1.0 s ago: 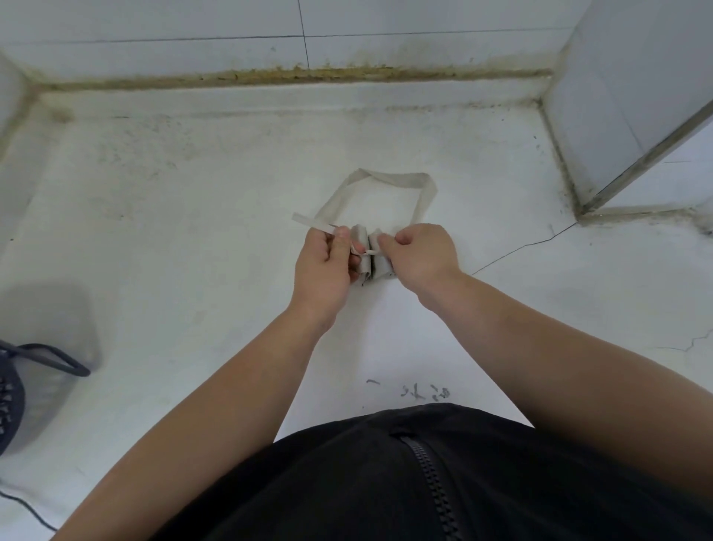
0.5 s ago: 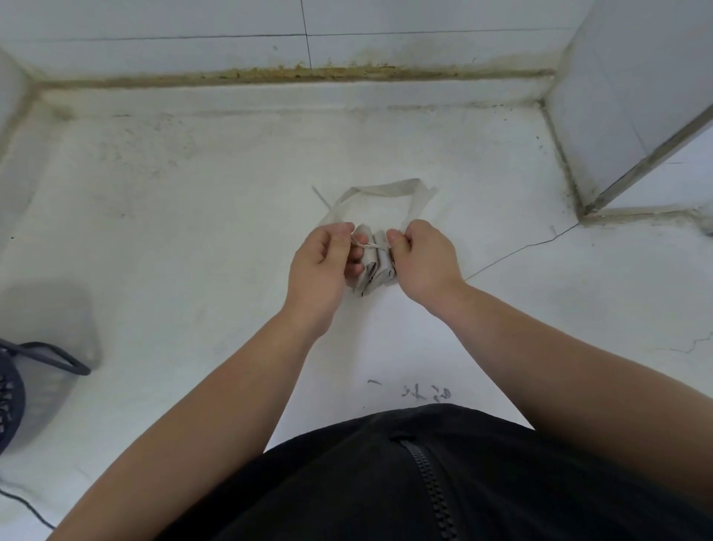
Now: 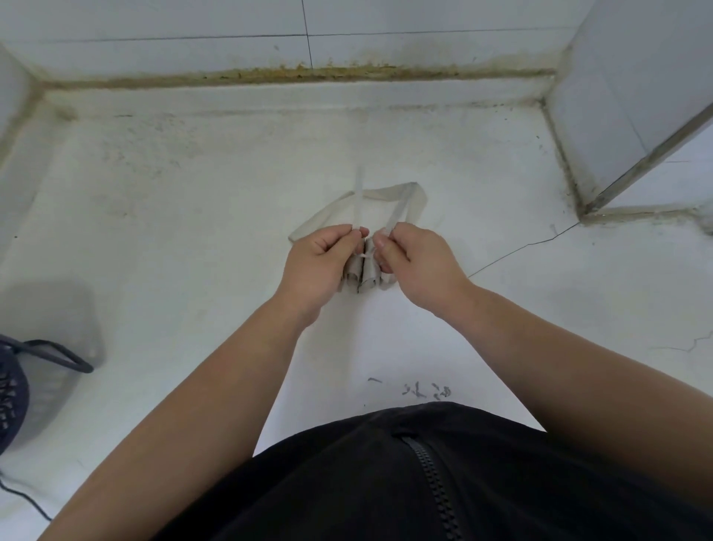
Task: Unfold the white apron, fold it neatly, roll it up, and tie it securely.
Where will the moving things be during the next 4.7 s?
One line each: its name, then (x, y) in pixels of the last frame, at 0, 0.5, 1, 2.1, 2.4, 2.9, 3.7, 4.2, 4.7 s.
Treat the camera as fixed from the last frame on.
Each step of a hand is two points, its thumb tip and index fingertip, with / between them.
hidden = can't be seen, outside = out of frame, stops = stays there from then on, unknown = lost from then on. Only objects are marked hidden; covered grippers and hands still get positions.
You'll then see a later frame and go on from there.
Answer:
rolled white apron: (369, 263) (377, 273) (372, 258) (372, 258) (373, 261) (374, 266) (369, 274) (368, 279) (406, 230)
left hand: (355, 232)/(367, 245) (372, 254)/(372, 270) (368, 253)/(366, 245) (364, 252)/(359, 248) (360, 252)/(358, 250) (359, 257)/(362, 254) (339, 281)/(344, 279) (393, 311)/(375, 260) (405, 195)/(412, 217)
right hand: (377, 231)/(383, 253) (373, 238)/(385, 249) (378, 247)/(370, 255) (372, 252)/(385, 260) (372, 254)/(384, 264) (379, 256)/(384, 254) (390, 237)/(385, 242) (376, 248)/(375, 258) (513, 218)/(509, 229)

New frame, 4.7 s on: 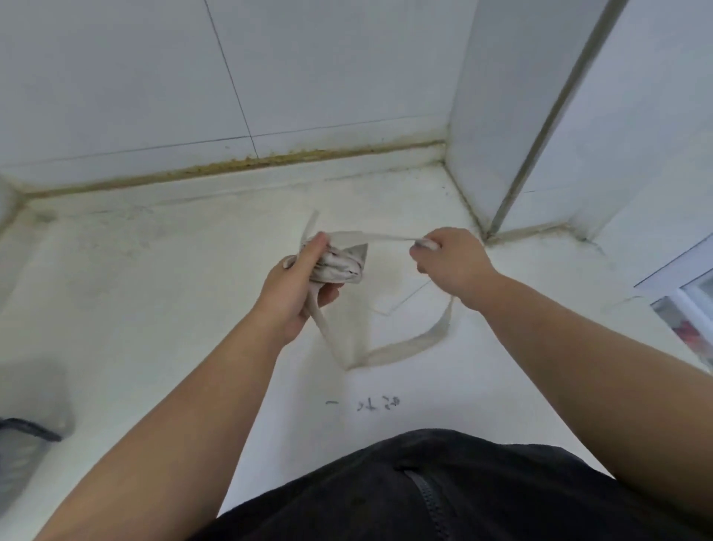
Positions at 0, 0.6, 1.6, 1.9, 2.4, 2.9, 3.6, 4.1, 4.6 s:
rolled white apron: (338, 263) (504, 329) outside outside outside outside outside outside outside
left hand: (330, 236)/(340, 253) (478, 218)/(483, 230) outside outside unknown
right hand: (417, 243)/(417, 252) (554, 205)/(546, 201) outside outside unknown

